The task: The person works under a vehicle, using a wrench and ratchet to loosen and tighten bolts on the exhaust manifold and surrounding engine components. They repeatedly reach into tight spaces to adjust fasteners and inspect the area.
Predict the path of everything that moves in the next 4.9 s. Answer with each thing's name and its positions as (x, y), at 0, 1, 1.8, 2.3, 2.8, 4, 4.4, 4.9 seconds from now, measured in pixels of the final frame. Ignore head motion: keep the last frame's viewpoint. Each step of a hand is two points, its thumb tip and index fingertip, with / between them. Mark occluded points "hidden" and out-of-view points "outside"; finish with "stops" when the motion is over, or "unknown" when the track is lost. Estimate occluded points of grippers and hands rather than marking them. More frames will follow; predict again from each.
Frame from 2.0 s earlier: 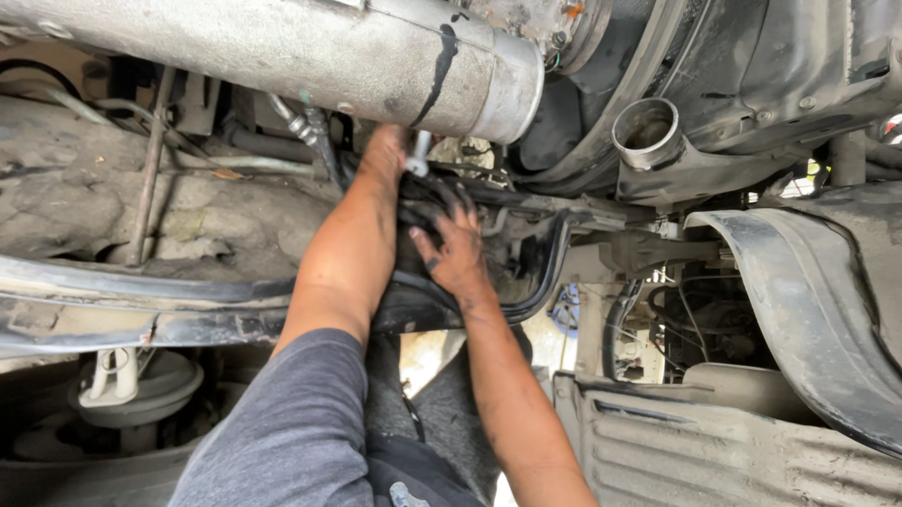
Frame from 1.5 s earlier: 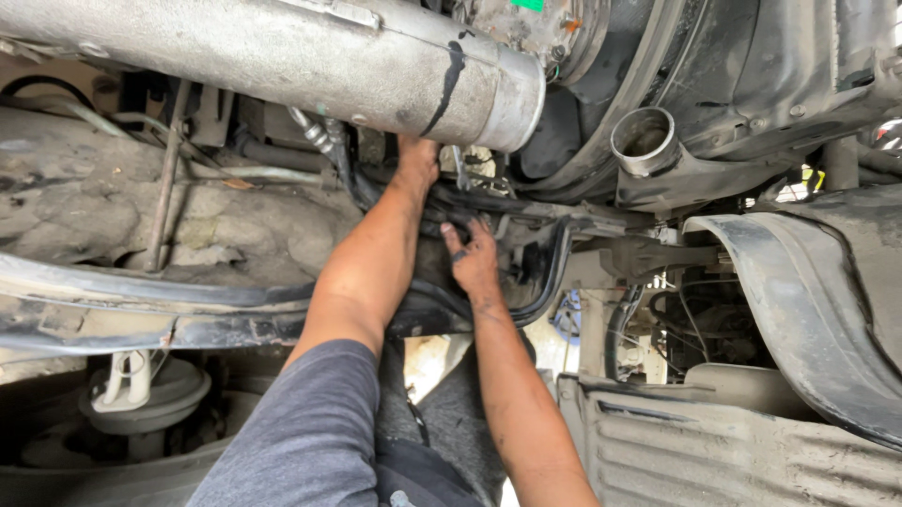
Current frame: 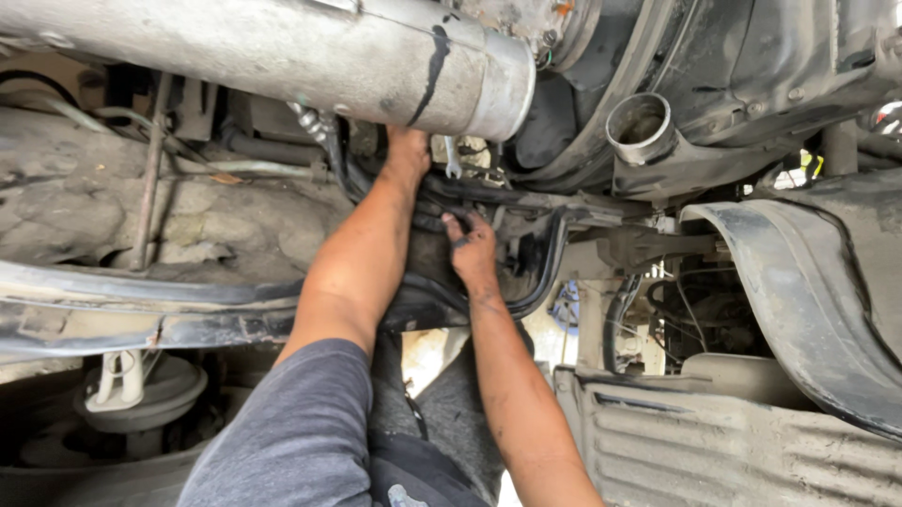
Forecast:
silver combination wrench: (451, 152) (413, 151) (444, 164) (464, 172) hidden hidden hidden hidden
left hand: (438, 91)/(416, 71) (414, 93)/(430, 95) unknown
right hand: (447, 218)/(448, 213) (449, 217)/(449, 211) (456, 221)/(454, 216) (454, 229)/(456, 229) (448, 227)/(453, 228) (450, 234)/(452, 232) (452, 231)/(458, 229) (448, 211)/(452, 211)

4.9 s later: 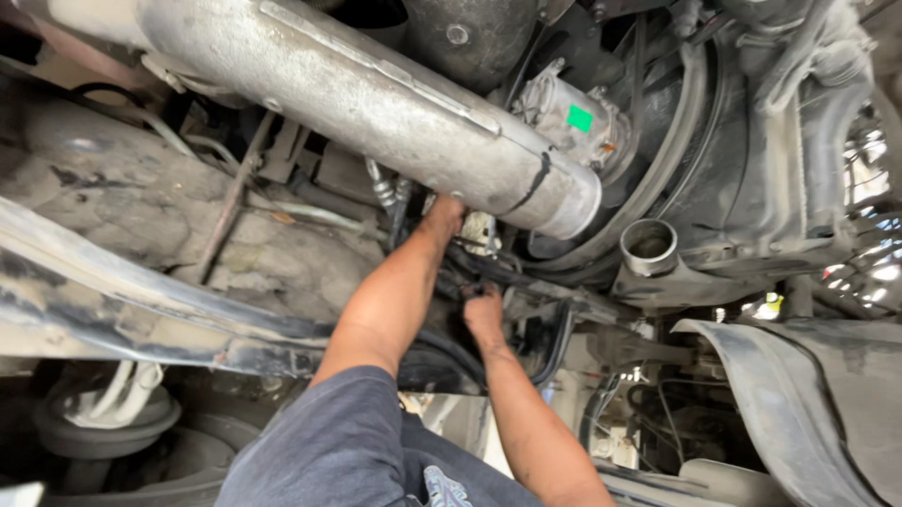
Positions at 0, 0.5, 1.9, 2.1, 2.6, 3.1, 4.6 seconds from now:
silver combination wrench: hidden (488, 215) (486, 193) (488, 197) (467, 206) (486, 209) (490, 203)
left hand: (487, 168)/(487, 154) (490, 172)/(488, 150) (468, 153)/(484, 157) (473, 150)/(482, 153) (472, 143)/(479, 154) (465, 150)/(478, 156) (465, 150)/(478, 154)
right hand: (465, 283)/(467, 283) (459, 276)/(465, 275) (481, 211)/(478, 213) (483, 212)/(479, 215) (464, 211)/(456, 202) (477, 211)/(468, 209) (492, 207)/(487, 208)

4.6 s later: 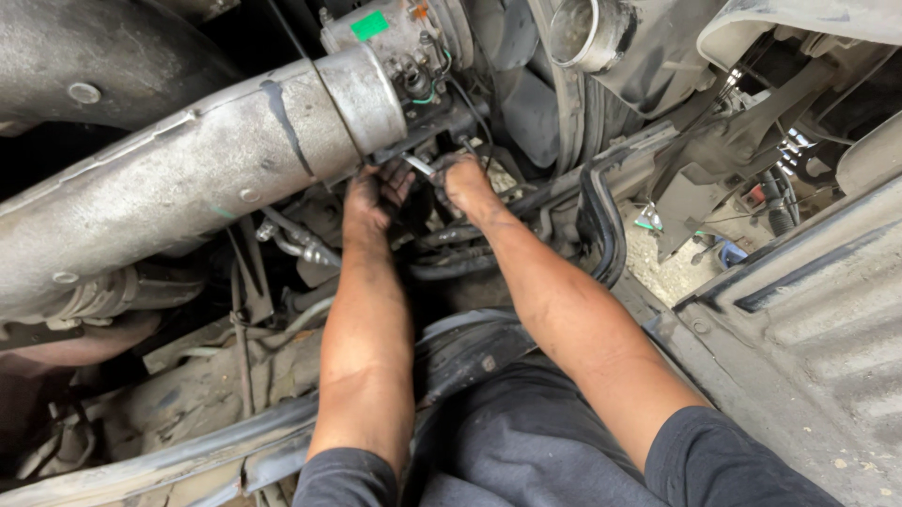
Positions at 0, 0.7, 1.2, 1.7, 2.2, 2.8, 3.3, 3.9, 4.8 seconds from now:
silver combination wrench: (424, 169) (426, 175) (413, 192) (393, 195) (392, 196) (426, 171) (395, 193) (430, 168) (396, 195)
left hand: (375, 156)/(389, 148) (372, 161)/(390, 151) (376, 158)/(393, 154) (375, 161)/(396, 157) (374, 171)/(389, 169) (381, 164)/(389, 157) (385, 157)/(400, 149) (381, 161)/(391, 154) (377, 158)/(393, 155)
right hand: (430, 170)/(426, 175) (427, 180)/(424, 187) (418, 192)/(413, 202) (391, 208)/(385, 208) (385, 200)/(384, 206) (437, 180)/(435, 183) (396, 199)/(395, 199) (449, 174)/(445, 180) (403, 204)/(398, 205)

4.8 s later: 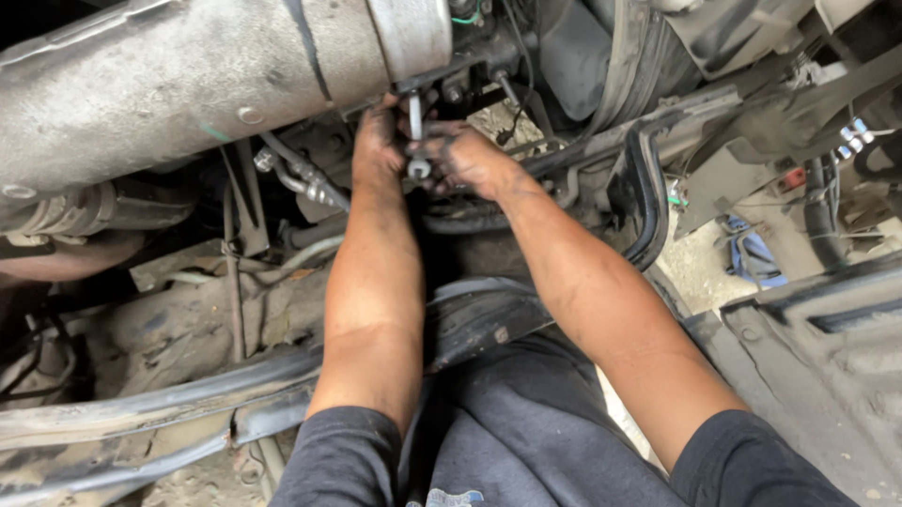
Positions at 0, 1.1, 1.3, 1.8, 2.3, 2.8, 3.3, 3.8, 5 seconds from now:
silver combination wrench: (416, 132) (441, 116) (445, 115) (431, 129) (453, 101) (448, 120) (445, 120) (460, 103) (440, 122)
right hand: (423, 144)/(416, 144) (447, 120)/(435, 125) (448, 118)/(437, 128) (429, 131)/(426, 136) (462, 99)/(455, 107) (449, 113)/(446, 121) (442, 115)/(439, 125) (469, 96)/(463, 102) (450, 120)/(443, 123)

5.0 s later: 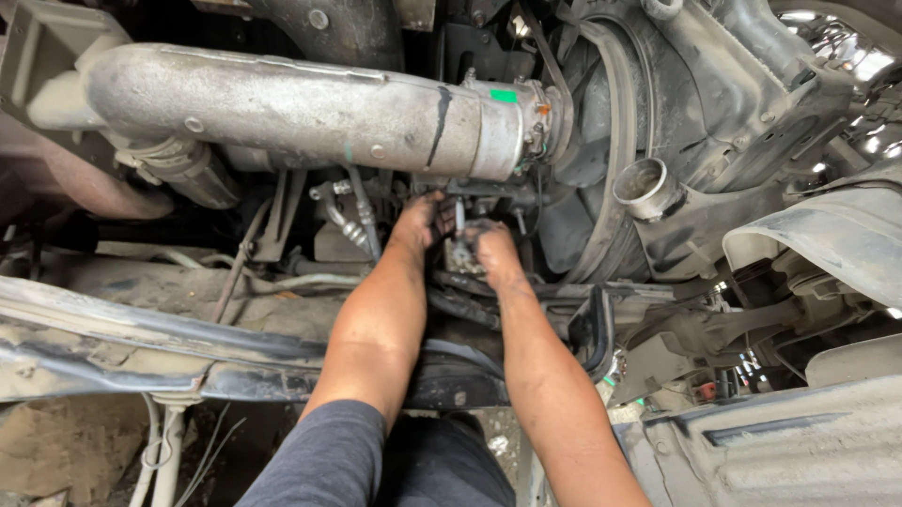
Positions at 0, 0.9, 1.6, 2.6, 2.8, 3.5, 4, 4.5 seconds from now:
silver combination wrench: (459, 227) (441, 223) (454, 226) (439, 222) (457, 229) (444, 222) (477, 229) (441, 223)
right hand: (468, 228)/(461, 228) (438, 234)/(434, 239) (456, 234)/(452, 242) (434, 238)/(429, 244) (462, 238)/(457, 244) (442, 237)/(436, 245) (490, 237)/(484, 250) (429, 245)/(429, 257)

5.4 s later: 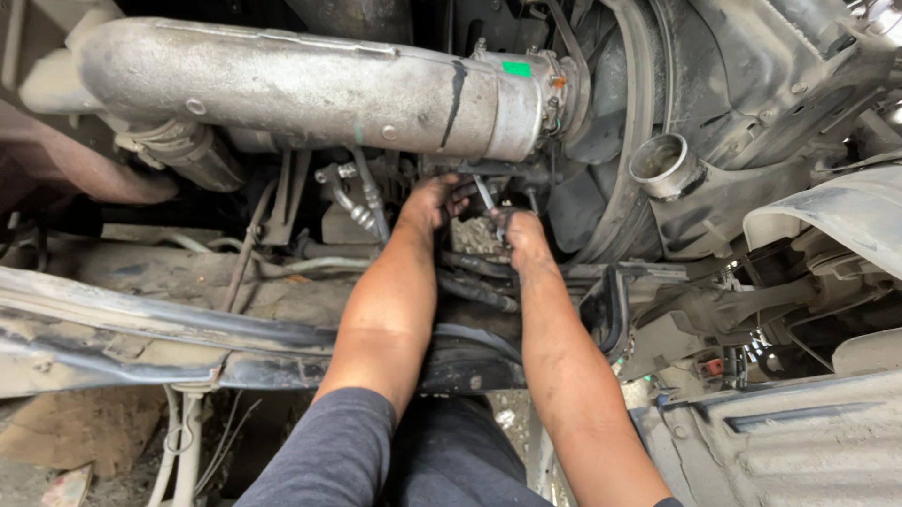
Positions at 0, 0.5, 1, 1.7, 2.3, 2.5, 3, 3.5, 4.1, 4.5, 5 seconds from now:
silver combination wrench: (488, 200) (450, 202) (484, 206) (488, 199) (494, 197) (490, 206) (498, 251) (490, 253) (499, 239) (496, 237) (475, 227)
right hand: (493, 213)/(490, 217) (456, 212)/(451, 215) (491, 214)/(485, 219) (493, 205)/(489, 210) (501, 204)/(495, 208) (503, 212)/(499, 217) (503, 228)/(498, 232) (491, 220)/(490, 227) (492, 218)/(490, 225) (491, 218)/(488, 225) (485, 235)/(482, 228)

